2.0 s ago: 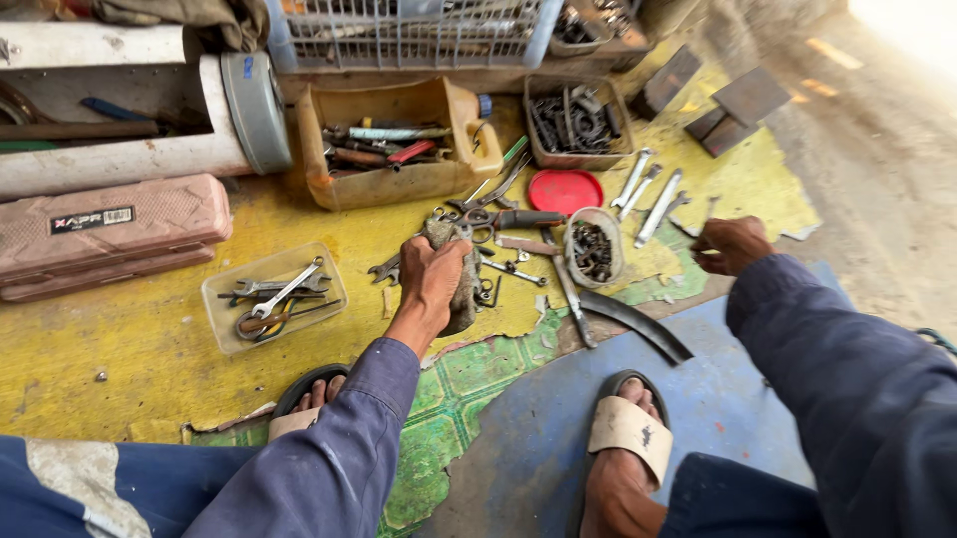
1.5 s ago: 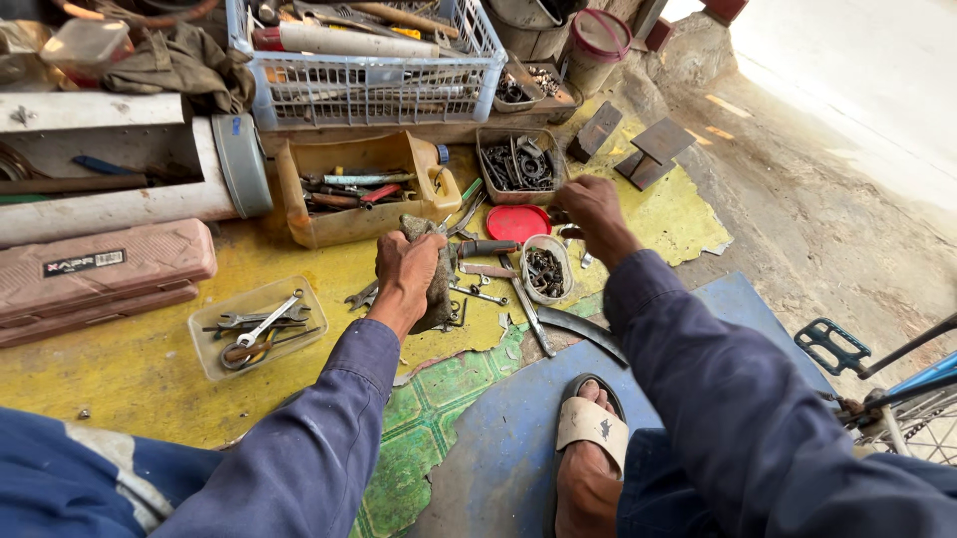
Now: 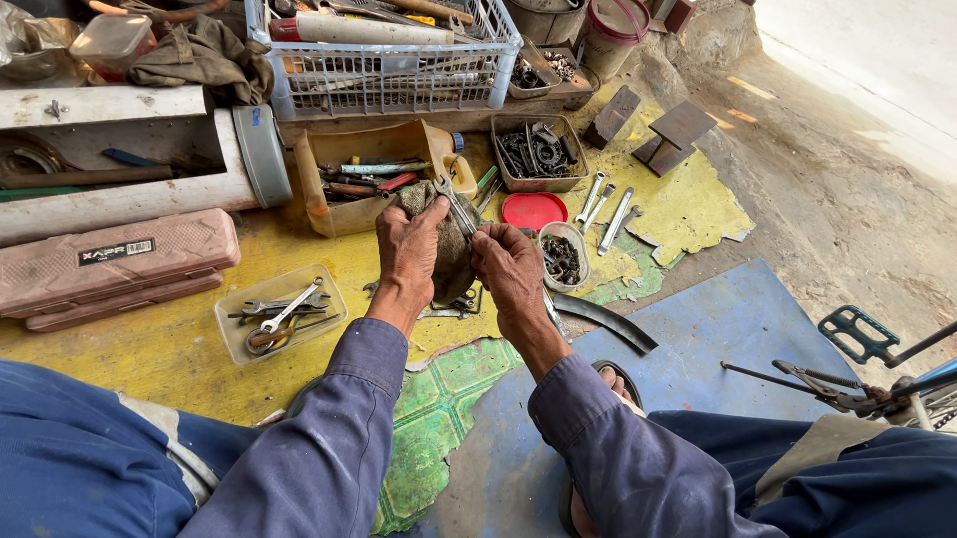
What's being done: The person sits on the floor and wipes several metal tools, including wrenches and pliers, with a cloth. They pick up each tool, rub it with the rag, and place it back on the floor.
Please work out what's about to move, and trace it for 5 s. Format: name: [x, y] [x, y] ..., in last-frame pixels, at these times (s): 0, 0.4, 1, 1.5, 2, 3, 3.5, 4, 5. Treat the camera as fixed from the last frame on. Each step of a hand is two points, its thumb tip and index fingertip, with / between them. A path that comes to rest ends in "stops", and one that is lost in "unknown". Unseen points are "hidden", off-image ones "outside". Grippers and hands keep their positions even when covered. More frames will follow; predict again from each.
dirty olive-grey rag: [446, 247] [442, 233] [441, 239] [441, 240] [434, 236] [449, 244] [437, 215] [431, 212] [432, 207]
left hand: [444, 198]/[441, 213] [441, 194]/[440, 198] [437, 197]/[437, 194] [436, 198]/[435, 195] [422, 196]/[414, 204] [437, 200]/[423, 218] [458, 197]/[455, 199] stops
right hand: [480, 235]/[475, 238] [470, 234]/[466, 246] [469, 234]/[466, 242] [468, 235]/[464, 243] [477, 228]/[476, 232] [509, 203]/[506, 208] [500, 205]/[491, 209] [495, 203]/[484, 215] [496, 198]/[483, 212]

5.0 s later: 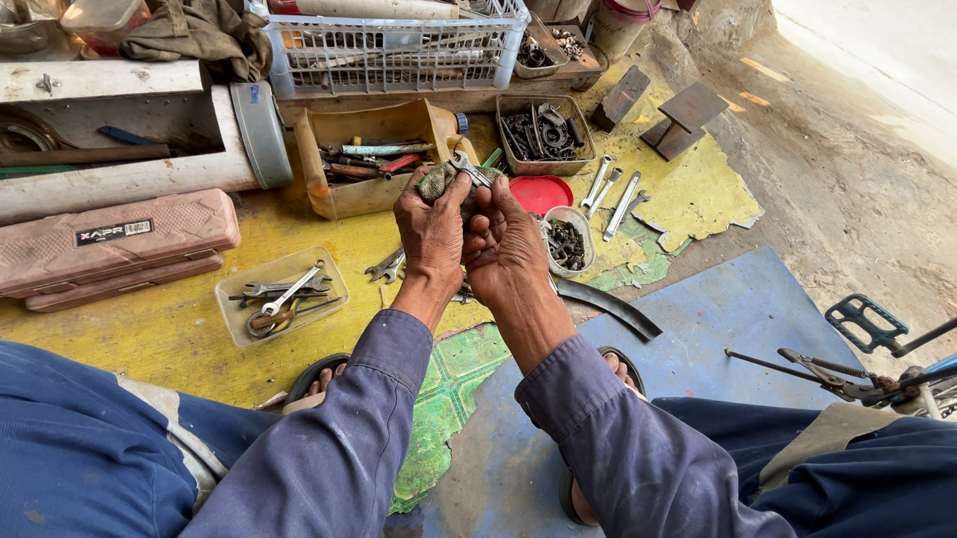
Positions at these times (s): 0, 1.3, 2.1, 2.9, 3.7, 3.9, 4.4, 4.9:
dirty olive-grey rag: [441, 185] [440, 186] [454, 203] [449, 197] [455, 186] stops
long silver open-end wrench: [483, 181] [483, 182] [495, 185] [527, 187] [490, 180] [484, 178] stops
left hand: [463, 172]/[462, 178] [461, 173]/[459, 178] [442, 174]/[439, 180] [417, 165]/[409, 163] stops
right hand: [507, 177]/[494, 191] [506, 177]/[490, 197] [515, 175]/[503, 194] [538, 174]/[526, 175] [533, 182]/[522, 189] stops

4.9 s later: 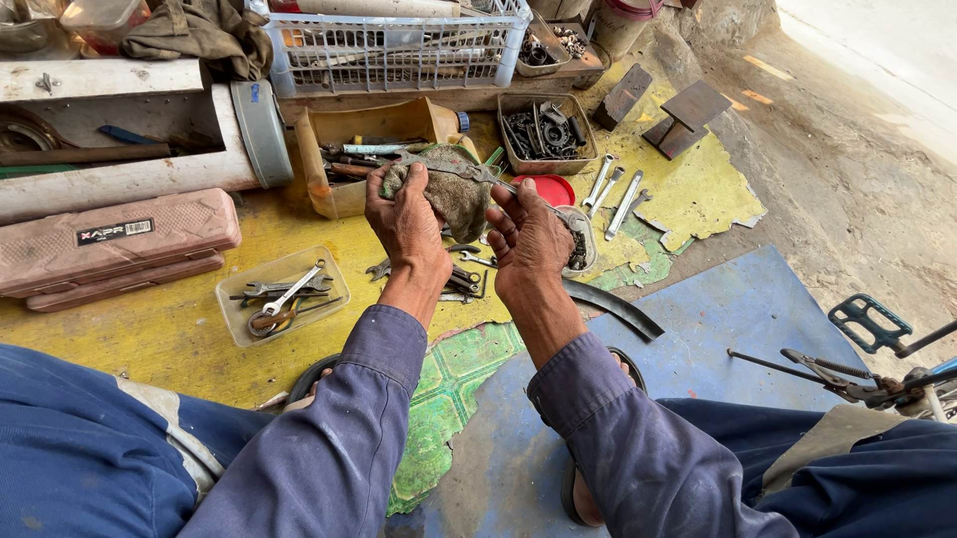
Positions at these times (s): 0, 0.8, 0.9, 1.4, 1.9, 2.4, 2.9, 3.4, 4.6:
dirty olive-grey rag: [452, 187] [457, 224] [458, 237] [457, 272] [459, 293] [446, 284] [454, 283] [452, 293] [432, 298]
long silver open-end wrench: [478, 178] [528, 191] [525, 185] [465, 229] [467, 243] [476, 262] [478, 269] [472, 269] [427, 264]
left hand: [415, 163]/[403, 161] [435, 194]/[428, 196] [442, 209]/[432, 210] [450, 233]/[438, 230] [454, 248]/[443, 253] [430, 239]/[426, 251] [467, 242]/[462, 241] [446, 231]/[443, 260] [412, 246]/[418, 251]
right hand: [529, 183]/[519, 190] [526, 182]/[506, 195] [510, 188]/[490, 202] [464, 238]/[469, 232] [467, 253]/[466, 253] [480, 252]/[478, 250] [467, 254]/[464, 252] [461, 260]/[461, 259] [433, 270]/[434, 264]

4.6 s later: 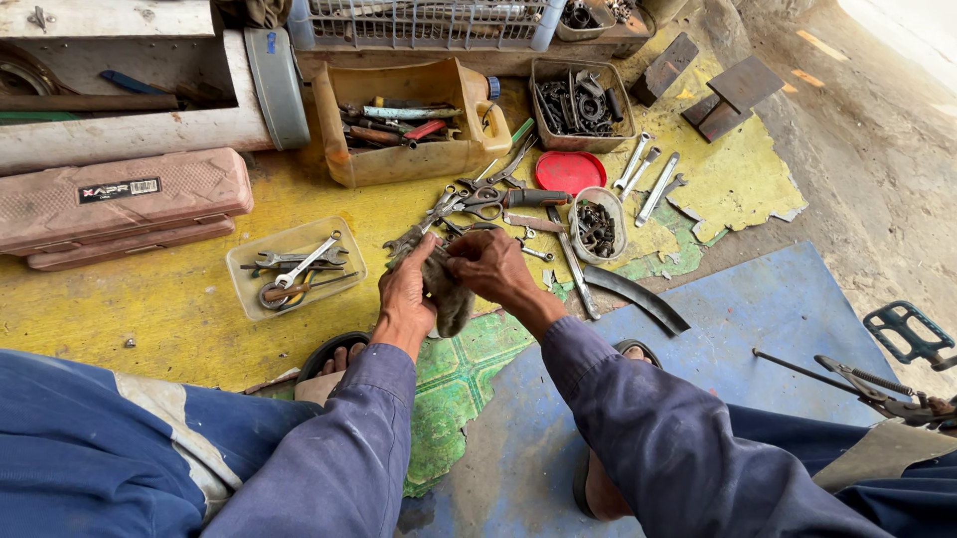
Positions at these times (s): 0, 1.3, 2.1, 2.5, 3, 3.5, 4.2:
dirty olive-grey rag: [447, 291] [446, 261] [460, 308] [464, 310] [483, 321] [479, 334] [469, 332]
long silver open-end wrench: [444, 254] [433, 250] [425, 267] [322, 271] [316, 271] [307, 279] [300, 274]
left hand: [429, 235]/[434, 239] [430, 239]/[428, 240] [410, 248]/[404, 255] [290, 269]/[308, 293] [287, 286]/[304, 299] [297, 279]/[303, 284] [337, 262]/[341, 258]
right hand: [451, 262]/[451, 255] [440, 266]/[444, 254] [457, 287]/[474, 282] [480, 275]/[488, 283] [510, 289]/[511, 297] [502, 308]/[496, 288] [477, 294]/[466, 279]

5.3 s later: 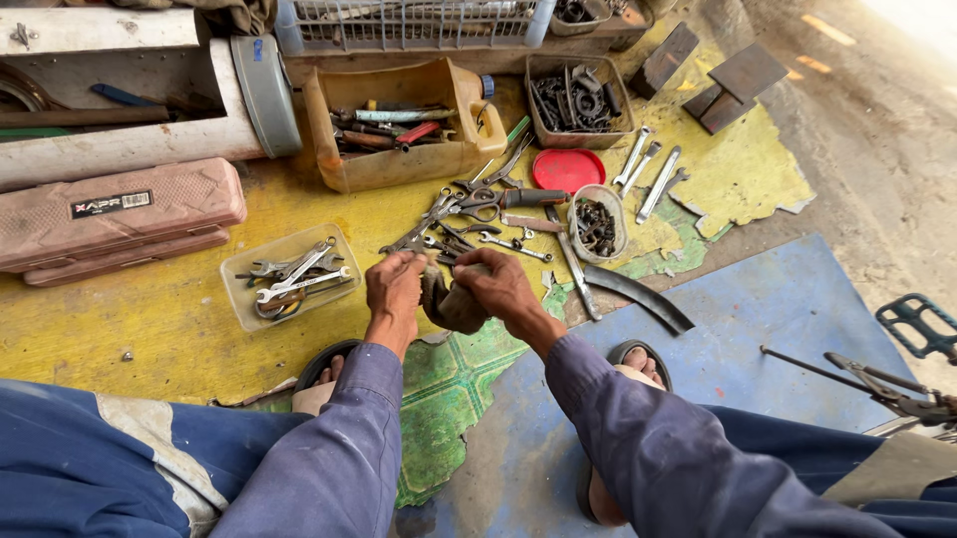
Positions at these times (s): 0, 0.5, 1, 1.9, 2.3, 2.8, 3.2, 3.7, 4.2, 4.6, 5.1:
dirty olive-grey rag: [453, 302] [476, 249] [496, 279] [498, 239] [487, 235] [484, 238] [478, 259] [454, 271] [459, 263] [464, 257] [465, 245]
small silver open-end wrench: [426, 260] [436, 238] [474, 241] [480, 236] [473, 225] [467, 215] [466, 224] [431, 205] [449, 203] [454, 197] [453, 177]
left hand: [425, 256]/[426, 255] [434, 239]/[439, 225] [478, 249]/[465, 242] [479, 242]/[478, 240] [476, 238]/[477, 237] [473, 208]/[444, 221] [467, 204]/[475, 214] [428, 175]/[439, 178] [436, 160]/[457, 172] [443, 165]/[459, 168] [450, 172]/[462, 172]
right hand: [459, 272]/[458, 268] [495, 223]/[484, 204] [488, 228]/[486, 230] [513, 213]/[499, 224] [498, 217]/[491, 216] [485, 213]/[483, 225] [463, 220]/[453, 230] [451, 230]/[447, 243] [469, 219]/[448, 227] [472, 205]/[454, 208] [470, 196]/[465, 211]

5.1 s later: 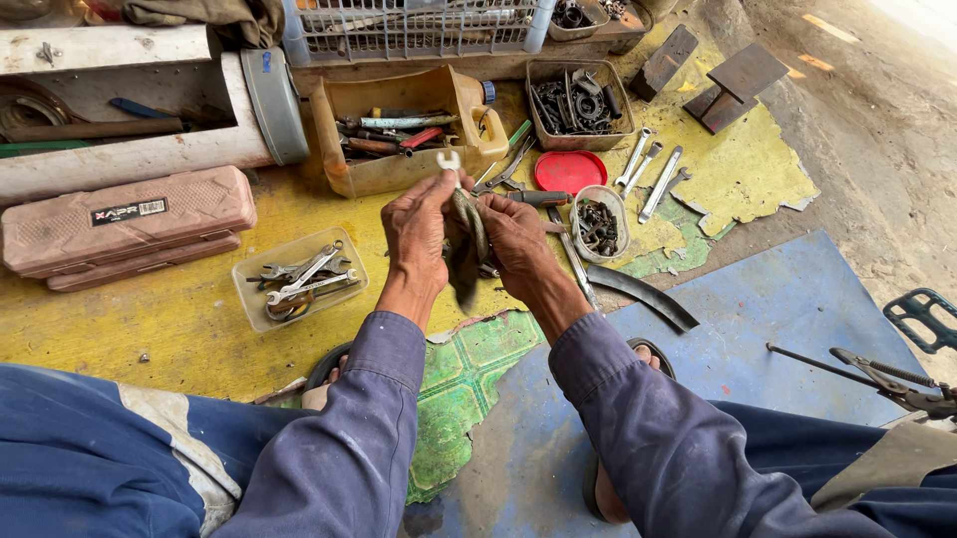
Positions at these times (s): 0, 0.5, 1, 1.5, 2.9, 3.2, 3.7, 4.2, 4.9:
dirty olive-grey rag: [467, 247] [468, 243] [449, 257] [453, 284] [447, 312] [477, 316] [487, 311] [487, 309] [491, 316]
small silver open-end wrench: [452, 179] [458, 183] [436, 220] [437, 244] [405, 258] [420, 264] [425, 268] stops
left hand: [449, 175]/[462, 175] [455, 180]/[467, 181] [427, 207]/[439, 210] [440, 235]/[451, 240] [409, 258]/[414, 259] [423, 267]/[429, 270] stops
right hand: [470, 199]/[466, 214] [474, 192]/[470, 210] [444, 232]/[437, 234] [439, 261]/[442, 268] [457, 278]/[454, 287] [488, 282]/[501, 274] [493, 274]/[506, 256] [492, 267]/[502, 259] [501, 281]/[517, 279]

